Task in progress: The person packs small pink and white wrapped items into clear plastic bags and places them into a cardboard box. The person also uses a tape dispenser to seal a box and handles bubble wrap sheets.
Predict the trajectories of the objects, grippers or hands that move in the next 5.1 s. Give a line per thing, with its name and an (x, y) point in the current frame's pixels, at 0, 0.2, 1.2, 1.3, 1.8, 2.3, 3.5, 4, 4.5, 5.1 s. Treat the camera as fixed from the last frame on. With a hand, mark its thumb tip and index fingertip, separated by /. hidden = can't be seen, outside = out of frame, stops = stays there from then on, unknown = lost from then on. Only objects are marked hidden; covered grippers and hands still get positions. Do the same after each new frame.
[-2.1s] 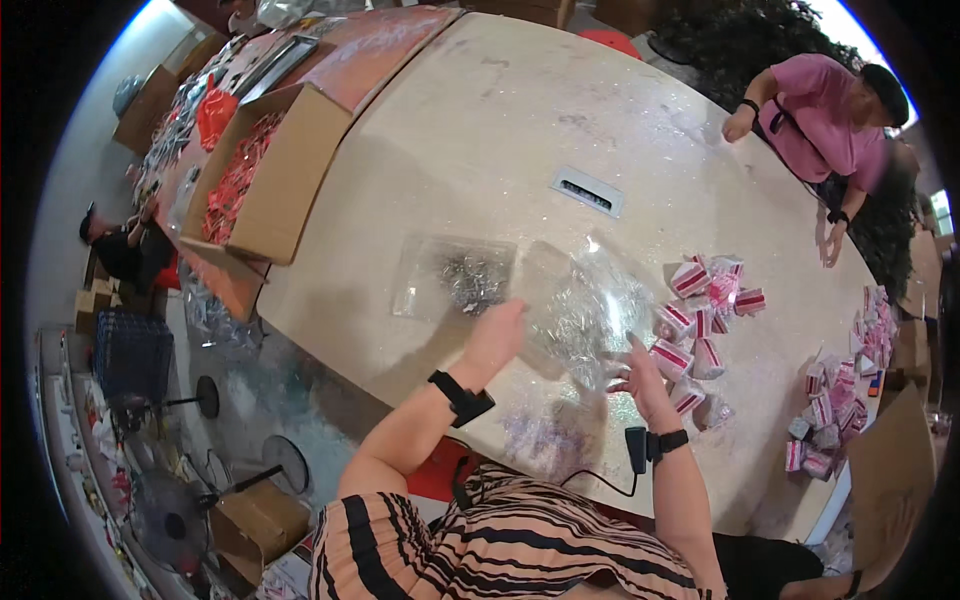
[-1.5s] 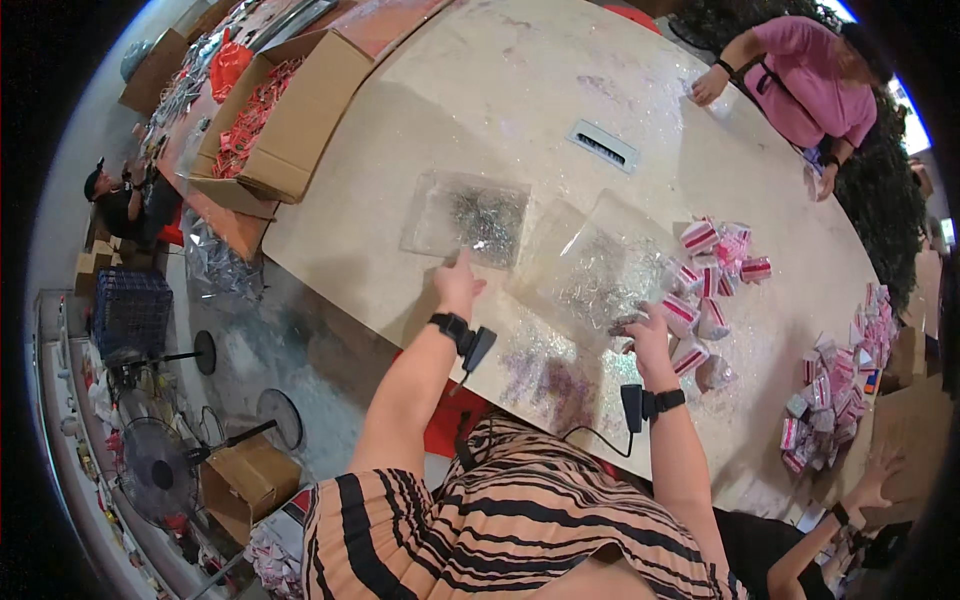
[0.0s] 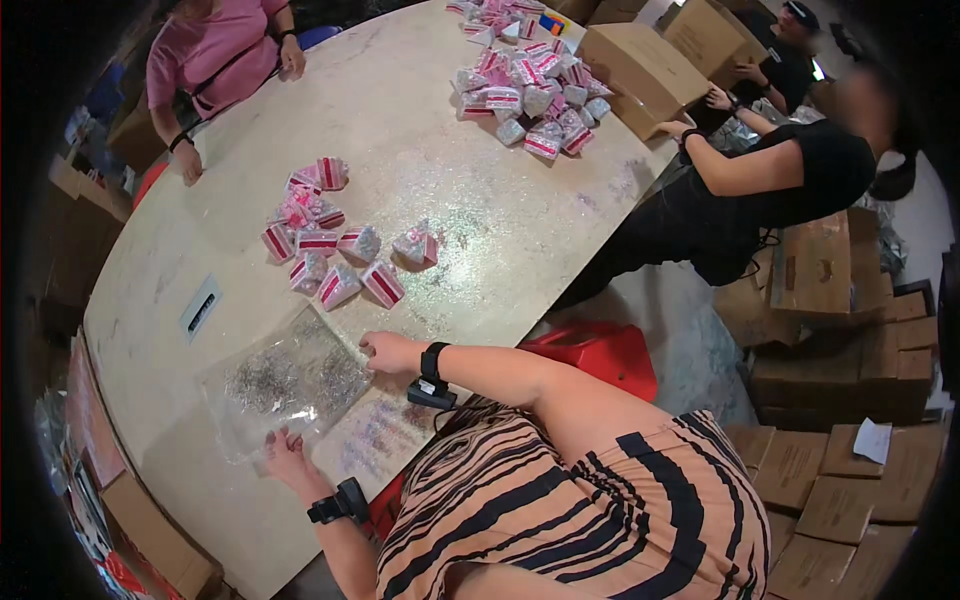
large clear plastic tray: (262, 402) (263, 390) (256, 384) (261, 387) (283, 451) (309, 477) (295, 460) (267, 494) (249, 489) (258, 505)
clump of small metal pins: (267, 381) (270, 370) (268, 358) (274, 360) (300, 429) (316, 450) (259, 387) (303, 358) (297, 371) hidden
left hand: (276, 431)/(272, 429) (277, 423)/(273, 422) (285, 411)/(280, 413) (287, 415)/(283, 415) (312, 470)/(310, 468) (340, 489)/(335, 485) (326, 474)/(323, 469) (293, 513)/(293, 506) (275, 507)/(275, 501) (277, 525)/(278, 520)
right hand: (369, 367)/(361, 343) (372, 365)/(364, 344) (362, 352)/(349, 320) (335, 375)/(304, 334) (335, 440)/(291, 419) (351, 452)/(326, 442) (285, 396)/(268, 376) (302, 360)/(297, 333) (312, 389)/(308, 373) (321, 401)/(314, 391)

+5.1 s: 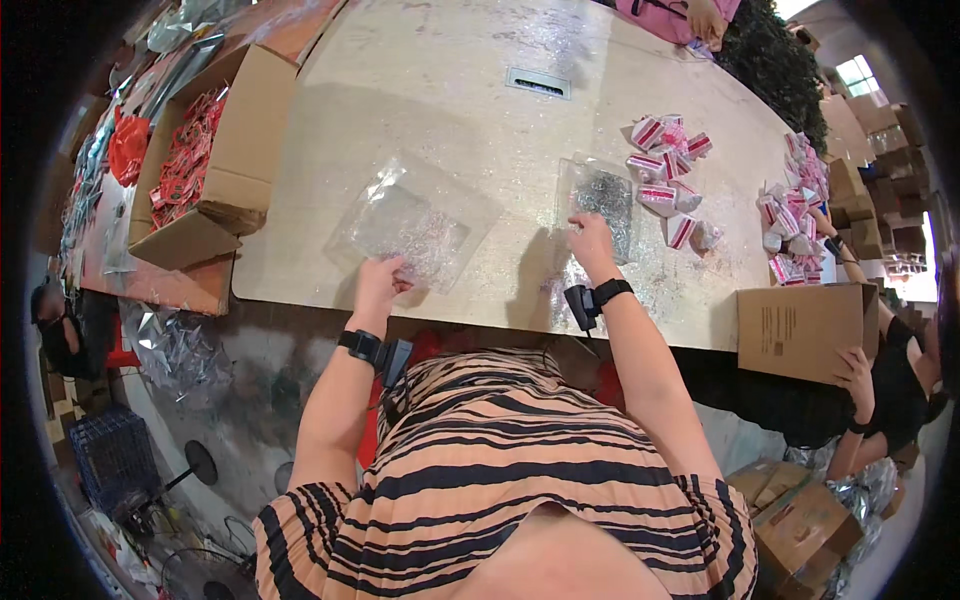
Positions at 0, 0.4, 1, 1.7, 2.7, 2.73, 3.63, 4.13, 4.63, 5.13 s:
large clear plastic tray: (415, 222) (402, 241) (409, 241) (434, 229) (428, 245) (429, 245) (427, 247) (438, 234) stops
right hand: (571, 232)/(571, 221) (563, 225)/(563, 222) (580, 202)/(585, 203) (599, 144)/(599, 141) (592, 119)/(593, 119) (591, 118)/(593, 118) (544, 108)/(542, 107) (547, 110)/(552, 109) (565, 94)/(566, 92) (611, 175)/(613, 170)

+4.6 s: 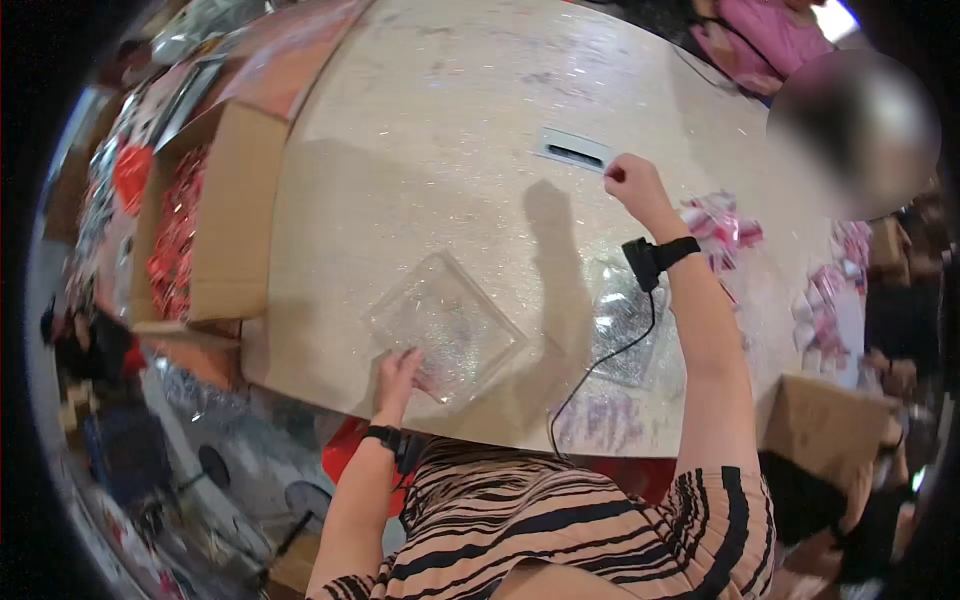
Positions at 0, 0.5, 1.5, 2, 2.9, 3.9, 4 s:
left hand: (419, 353)/(422, 356) (423, 350)/(426, 355) (427, 334)/(429, 341) stops
right hand: (611, 183)/(614, 178) (650, 291)/(653, 285) (439, 328)/(433, 303) (464, 345)/(459, 308) (459, 337)/(458, 311) stops

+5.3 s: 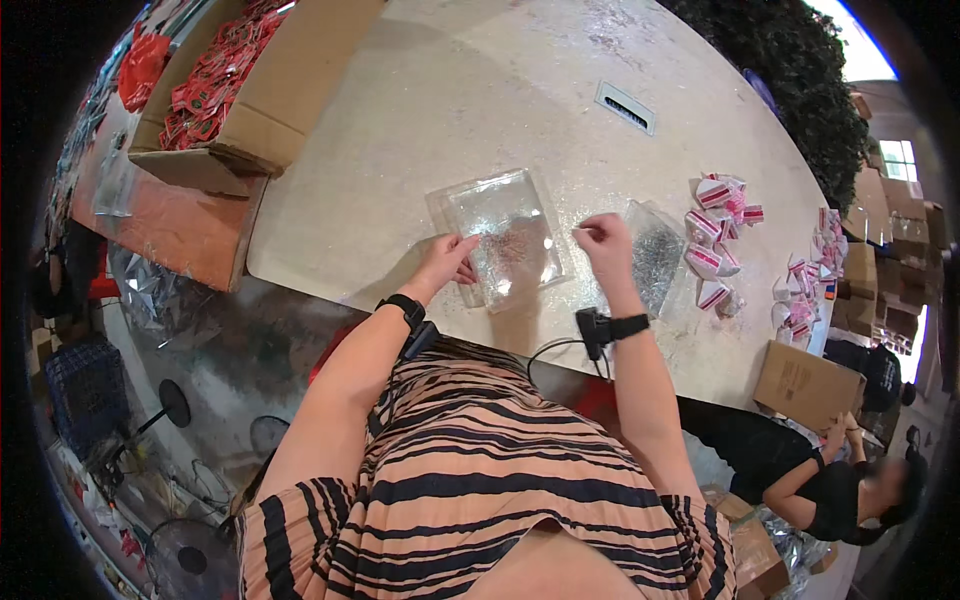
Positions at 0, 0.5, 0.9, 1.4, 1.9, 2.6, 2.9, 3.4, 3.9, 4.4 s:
right hand: (577, 232)/(583, 228) (512, 255)/(528, 223) (498, 246)/(500, 227) (507, 249)/(515, 224) (515, 240)/(514, 230) (543, 238)/(544, 234) (632, 248)/(636, 241) (547, 245)/(551, 247) (519, 226)/(522, 223) (512, 227)/(519, 224)

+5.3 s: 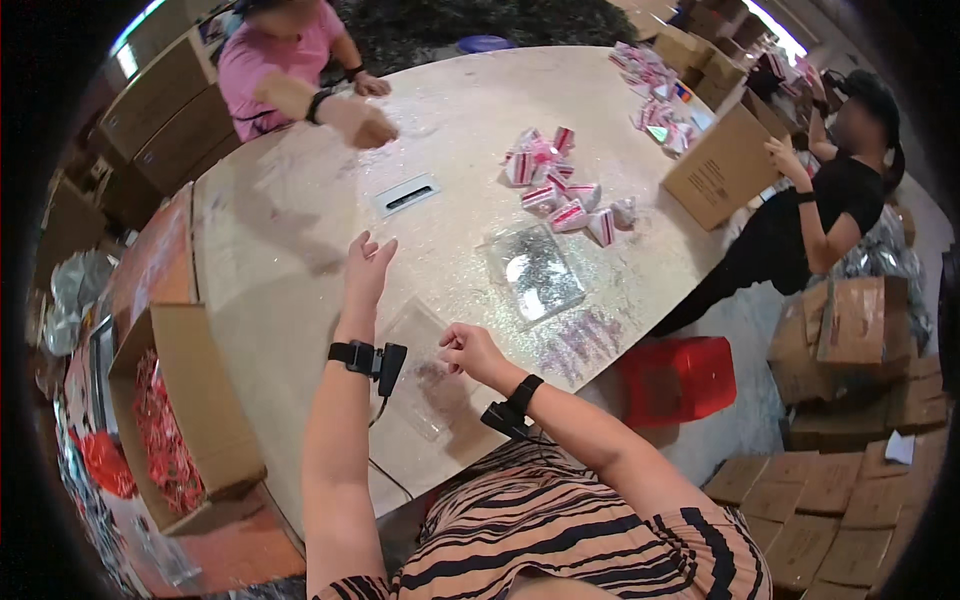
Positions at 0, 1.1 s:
left hand: (393, 239)/(365, 233) (333, 258)/(342, 268)
right hand: (444, 352)/(446, 346) (503, 242)/(492, 228)

